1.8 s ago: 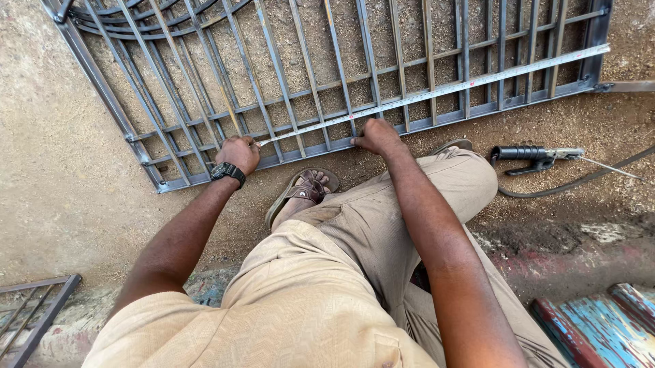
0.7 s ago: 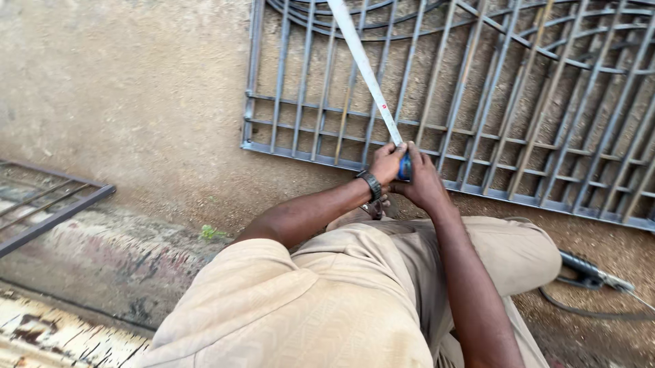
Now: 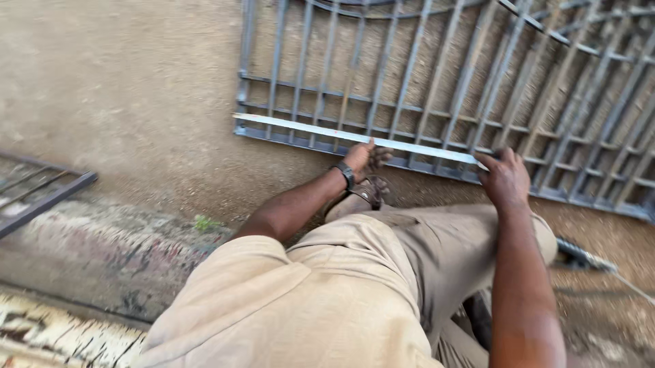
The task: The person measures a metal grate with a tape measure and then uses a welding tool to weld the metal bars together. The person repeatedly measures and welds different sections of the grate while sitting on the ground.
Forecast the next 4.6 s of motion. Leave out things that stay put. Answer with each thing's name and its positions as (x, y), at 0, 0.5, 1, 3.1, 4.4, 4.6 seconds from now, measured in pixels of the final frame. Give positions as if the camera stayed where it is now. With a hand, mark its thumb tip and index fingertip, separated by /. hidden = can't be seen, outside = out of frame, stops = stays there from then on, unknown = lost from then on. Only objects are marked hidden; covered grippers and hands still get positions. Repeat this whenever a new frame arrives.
white and blue tape measure: (493, 162) (497, 154) (496, 159) (578, 224) stops
welding electrode holder with rod and cable: (579, 256) (579, 256) (579, 256) hidden (497, 220) (500, 221)
left hand: (370, 139)/(383, 147) (416, 130)/(411, 133) (474, 119)/(464, 110) (505, 130)/(498, 120) (488, 128)/(470, 115) (487, 127)/(469, 115)
right hand: (481, 176)/(477, 158) (486, 163)/(487, 155) (490, 166)/(490, 162) unknown

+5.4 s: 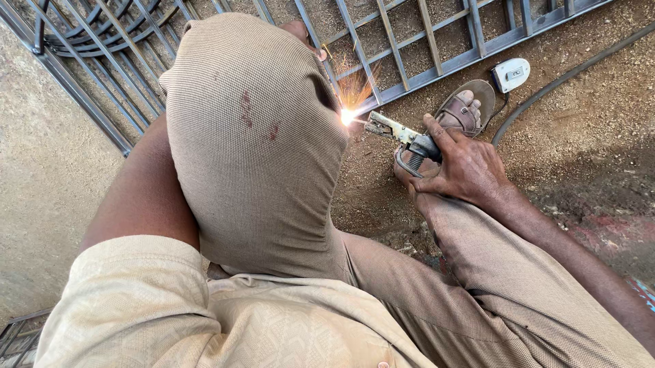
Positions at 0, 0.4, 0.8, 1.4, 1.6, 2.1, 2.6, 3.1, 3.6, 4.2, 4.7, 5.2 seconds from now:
white and blue tape measure: (511, 75) (511, 75) (511, 75) (511, 75) (511, 75) (511, 75) (511, 75) (543, 92) outside (343, 60) (347, 51) (373, 42)
welding electrode holder with rod and cable: (413, 141) (412, 141) (414, 141) (414, 141) (412, 141) (524, 106) (605, 112) (577, 106) stops
left hand: (284, 78)/(267, 81) (281, 82)/(264, 86) (274, 85)/(258, 90) (273, 94)/(258, 99) (270, 97)/(255, 102) (292, 89)/(274, 93) outside (506, 57)/(518, 6) outside (247, 130)/(242, 123) (258, 124)/(250, 118) (266, 119)/(254, 113)
right hand: (414, 189)/(429, 114) (415, 189)/(428, 114) (412, 190)/(429, 114) (413, 190)/(428, 115) (411, 188)/(428, 114) (485, 157)/(547, 123) (572, 118)/(610, 114) (526, 95)/(561, 78) outside (473, 46)/(493, 23) (471, 67)/(485, 52) (475, 65)/(489, 55)

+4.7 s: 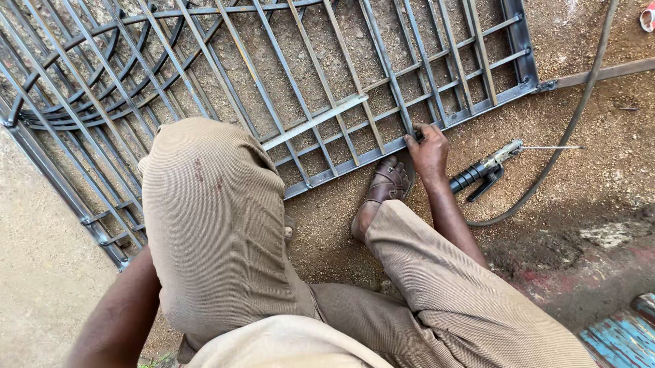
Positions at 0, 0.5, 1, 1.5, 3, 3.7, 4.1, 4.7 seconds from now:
white and blue tape measure: (310, 124) (330, 118) (336, 122) (334, 117) hidden hidden hidden hidden
welding electrode holder with rod and cable: (486, 169) (486, 169) (486, 169) (486, 169) (488, 167) (502, 186) (445, 221) (421, 200)
left hand: (232, 181)/(225, 176) (240, 177)/(229, 171) (243, 172)/(229, 167) (245, 169)/(225, 160) (389, 78)/(392, 71) (389, 76)/(388, 67) (390, 75)/(382, 71) (387, 68)/(380, 66)
right hand: (407, 138)/(415, 127) (409, 137)/(418, 130) (413, 139)/(419, 135) (417, 137)/(423, 132) (467, 169)/(495, 165) (488, 201)/(515, 197) (452, 234)/(453, 217) (403, 217)/(460, 206)

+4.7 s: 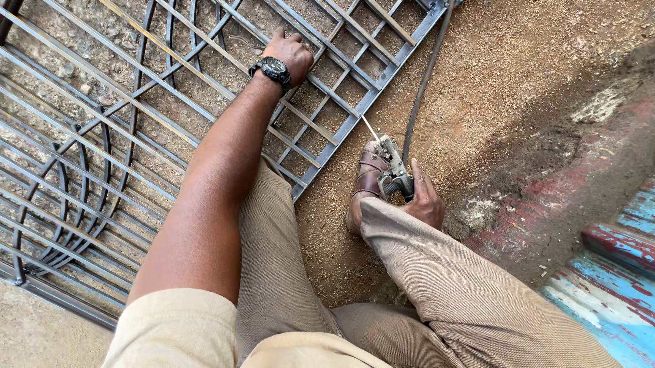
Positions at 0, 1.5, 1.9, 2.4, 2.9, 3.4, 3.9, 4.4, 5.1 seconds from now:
welding electrode holder with rod and cable: (397, 172) (397, 172) (395, 172) (393, 172) (392, 172) (393, 171) (500, 126) (526, 123) (526, 123)
left hand: (301, 68)/(294, 71) (300, 75)/(298, 70) (297, 71)/(298, 68) (299, 73)/(295, 70) (298, 76)/(298, 67) (305, 82)/(299, 69) (306, 71)/(300, 69) (365, 111)/(377, 59) (319, 127)/(312, 128)
right hand: (382, 200)/(428, 165) (382, 196)/(428, 162) (382, 196)/(428, 162) (383, 196)/(428, 162) (384, 196)/(429, 163) (382, 195)/(427, 162) (488, 133)/(503, 122) (424, 122)/(430, 106) (431, 39)/(433, 25)

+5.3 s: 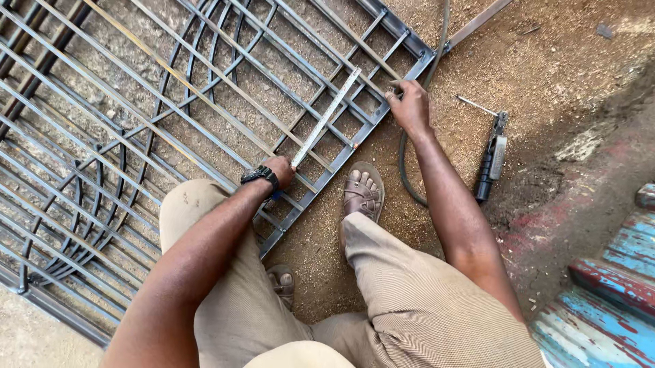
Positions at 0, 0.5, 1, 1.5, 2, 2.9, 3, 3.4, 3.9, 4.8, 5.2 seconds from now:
welding electrode holder with rod and cable: (492, 156) (492, 156) (492, 156) (492, 156) (492, 156) (538, 140) (510, 147) (430, 152) (421, 145) stops
left hand: (292, 169)/(286, 173) (296, 173)/(289, 176) (288, 171)/(285, 169) (288, 172)/(285, 170) (322, 143)/(305, 120) (355, 81)/(375, 66) (352, 81)/(373, 66) (347, 85)/(370, 71) (354, 86)/(366, 66) (348, 93)/(366, 71) (354, 91)/(364, 69)
right hand: (388, 96)/(392, 86) (391, 103)/(392, 95) (389, 100)/(391, 93) (389, 101)/(391, 93) (427, 107)/(448, 88) (531, 162)/(543, 145) (495, 170)/(517, 143) (409, 179)/(448, 150) (400, 176)/(441, 142) stops

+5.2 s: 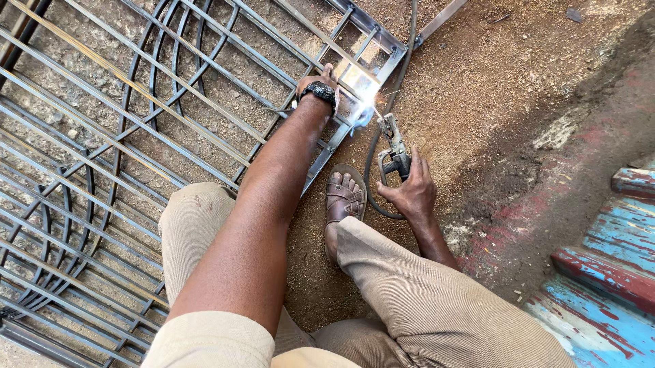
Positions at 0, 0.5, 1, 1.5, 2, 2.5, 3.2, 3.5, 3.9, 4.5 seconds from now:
welding electrode holder with rod and cable: (396, 150) (392, 151) (387, 152) (386, 152) (386, 153) (385, 153) (453, 135) (497, 141) stops
left hand: (324, 99)/(333, 74) (323, 101)/(334, 78) (322, 103)/(335, 77) (315, 104)/(332, 79) (323, 98)/(334, 72) (327, 98)/(337, 72) (334, 99)/(341, 68) (341, 113)/(350, 73) (375, 165)/(366, 100) (280, 166)/(273, 167)
right hand: (380, 185)/(418, 147) (376, 186)/(415, 146) (374, 185)/(409, 147) (374, 185)/(408, 147) (372, 186)/(408, 148) (372, 186)/(408, 147) (427, 164)/(466, 140) (485, 146)/(517, 140) (360, 152)/(360, 144) (390, 87)/(391, 79)

